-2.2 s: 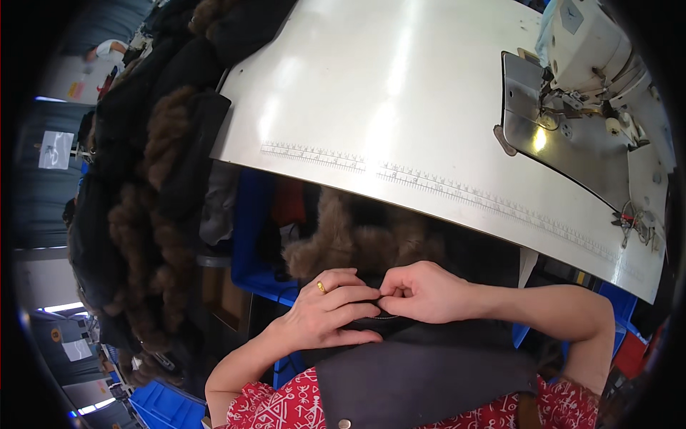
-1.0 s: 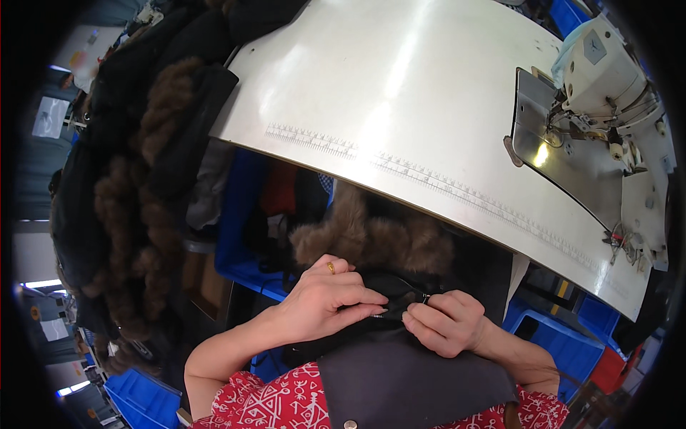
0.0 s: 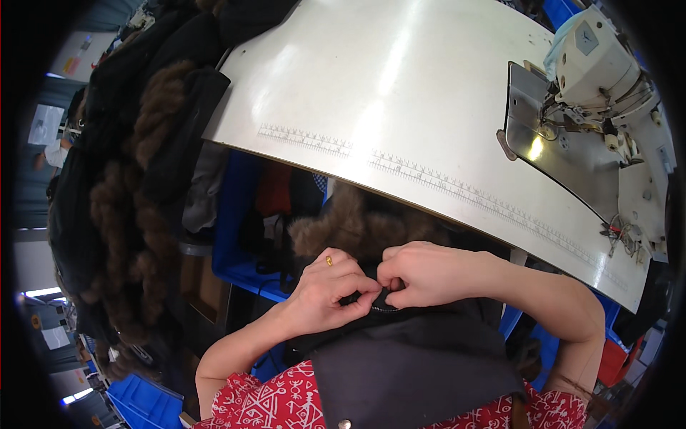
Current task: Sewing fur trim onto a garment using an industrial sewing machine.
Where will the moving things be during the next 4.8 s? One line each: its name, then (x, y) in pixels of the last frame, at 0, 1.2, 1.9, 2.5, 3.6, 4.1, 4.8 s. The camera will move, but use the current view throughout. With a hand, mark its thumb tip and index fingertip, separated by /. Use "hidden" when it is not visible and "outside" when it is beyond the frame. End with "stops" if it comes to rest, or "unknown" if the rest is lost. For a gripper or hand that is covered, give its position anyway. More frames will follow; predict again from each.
black garment with brown fur trim: (368, 245) (370, 251) (377, 269) (377, 276) (377, 251) (375, 254) (366, 259)
left hand: (368, 294)/(372, 289) (370, 319)/(374, 301) (377, 324)/(382, 309) (371, 319)/(370, 309) (373, 320)/(373, 306) (370, 318)/(364, 302) (347, 316)/(355, 306)
right hand: (391, 302)/(393, 288) (389, 239)/(391, 250) (390, 332)/(410, 314) (402, 347)/(428, 346) (393, 317)/(376, 280) (393, 309)/(378, 274) (387, 309)/(373, 298)

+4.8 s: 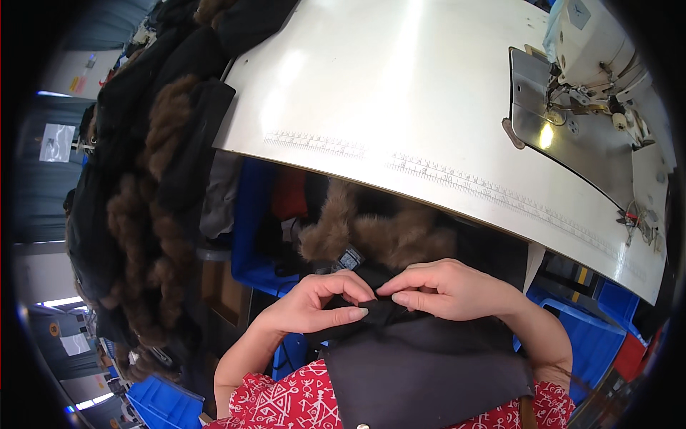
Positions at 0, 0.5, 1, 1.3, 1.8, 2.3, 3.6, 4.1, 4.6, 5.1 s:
black garment with brown fur trim: (377, 257) (373, 254) (378, 256) (376, 257) (377, 255) (377, 253) (379, 243) stops
left hand: (359, 315)/(367, 305) (363, 314)/(374, 299) (374, 320)/(370, 309) (386, 328)/(379, 319) (376, 308)/(374, 303) (386, 310)/(376, 300) (391, 292)/(393, 279) (391, 293)/(394, 282) (381, 279)/(382, 273) (377, 280)/(386, 254)
right hand: (399, 308)/(385, 297) (392, 318)/(395, 307) (402, 322)/(406, 309) (403, 306)/(411, 304) (402, 300)/(407, 301) (400, 292)/(389, 284) (419, 273)/(409, 261) (414, 279)/(408, 271) (414, 278)/(406, 262) (405, 280)/(396, 270)

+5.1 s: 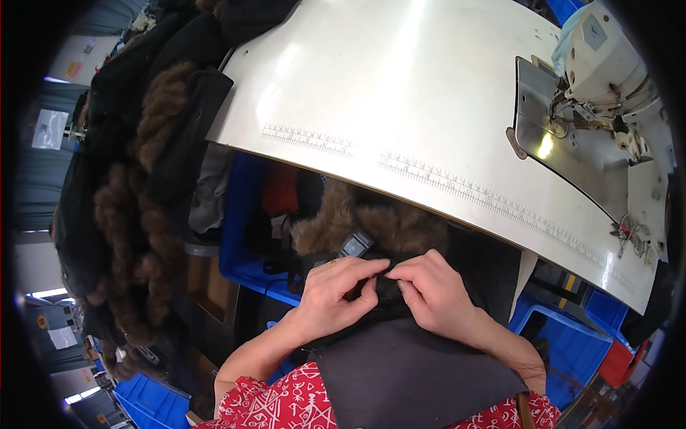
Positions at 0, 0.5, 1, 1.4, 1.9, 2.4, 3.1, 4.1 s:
black garment with brown fur trim: (375, 242) (373, 242) (364, 252) (357, 248) (353, 251) (349, 249) (371, 56) (453, 52)
left hand: (372, 284)/(382, 258) (365, 281)/(376, 269) (362, 303)/(365, 301) (357, 310)/(361, 302) (348, 297)/(357, 294) (347, 303)/(347, 294) (444, 140)/(455, 133) (494, 143)/(496, 139)
right hand: (400, 284)/(392, 274) (393, 291)/(390, 281) (385, 308)/(382, 298) (381, 310)/(374, 298) (378, 304)/(373, 294) (362, 298)/(368, 296) (457, 133)/(457, 124) (564, 141)/(554, 144)

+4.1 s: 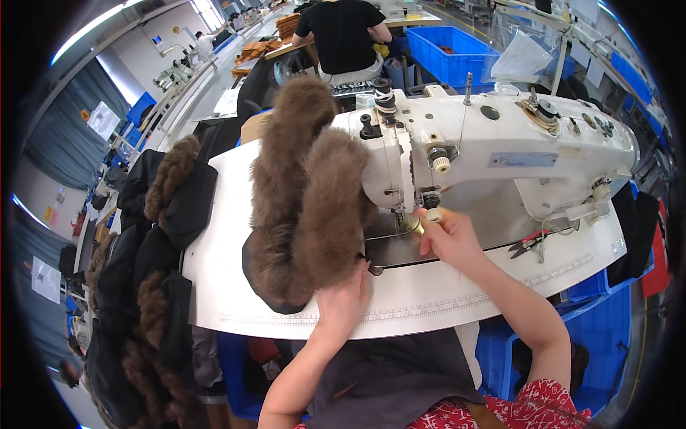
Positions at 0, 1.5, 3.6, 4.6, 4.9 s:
black garment with brown fur trim: (305, 220) (296, 213) (291, 216) (291, 243) (279, 242)
left hand: (364, 266)/(363, 263) (375, 258)/(392, 241) (350, 272)/(378, 255) (384, 268)/(392, 245) (381, 273)/(375, 260)
right hand: (420, 225)/(415, 233) (409, 240)/(413, 254) (410, 267)/(408, 259) (418, 284)/(409, 277) (418, 276)/(419, 270)

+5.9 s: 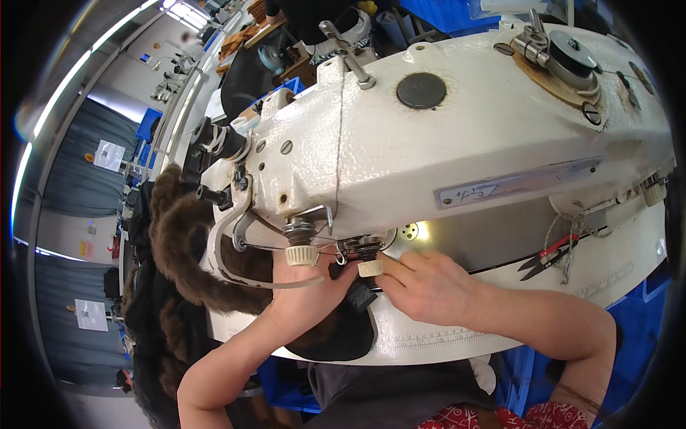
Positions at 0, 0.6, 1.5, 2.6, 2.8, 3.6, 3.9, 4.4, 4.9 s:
black garment with brown fur trim: (249, 273) (249, 276) (254, 276) (257, 266) (255, 269) (248, 272) (258, 263) (259, 258) (261, 257)
left hand: (353, 264)/(335, 242) (358, 255)/(343, 246) (361, 271)/(351, 252) (359, 273)/(355, 269) (351, 266)/(346, 259) (349, 257)/(341, 251) (351, 251)/(342, 252) (352, 252)/(348, 247) (359, 250)/(342, 256)
right hand: (399, 291)/(396, 279) (393, 296)/(391, 283) (392, 310)/(383, 292) (401, 267)/(405, 263) (400, 268)/(401, 260) (400, 255)/(393, 246) (397, 253)/(394, 247) (392, 252)/(398, 252) (402, 259)/(407, 258)

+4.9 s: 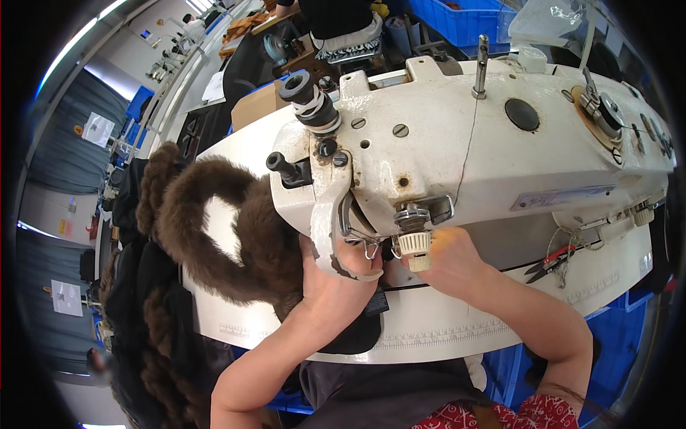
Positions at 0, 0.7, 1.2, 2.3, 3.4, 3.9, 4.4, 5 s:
black garment with brown fur trim: (270, 249) (267, 257) (269, 263) (281, 252) (249, 260) (258, 235) (246, 266) (237, 322)
left hand: (376, 247)/(358, 253) (374, 251)/(375, 248) (373, 266)/(367, 246) (382, 288)/(382, 268) (374, 279)/(361, 264) (347, 290)/(344, 280) (305, 331)/(297, 322) (249, 355)/(242, 356)
right hand: (414, 259)/(420, 259) (407, 256)/(412, 255) (400, 253)/(403, 252) (441, 282)/(436, 274) (427, 268)/(414, 251) (410, 281)/(401, 274) (317, 303)/(338, 306) (265, 374)/(246, 348)

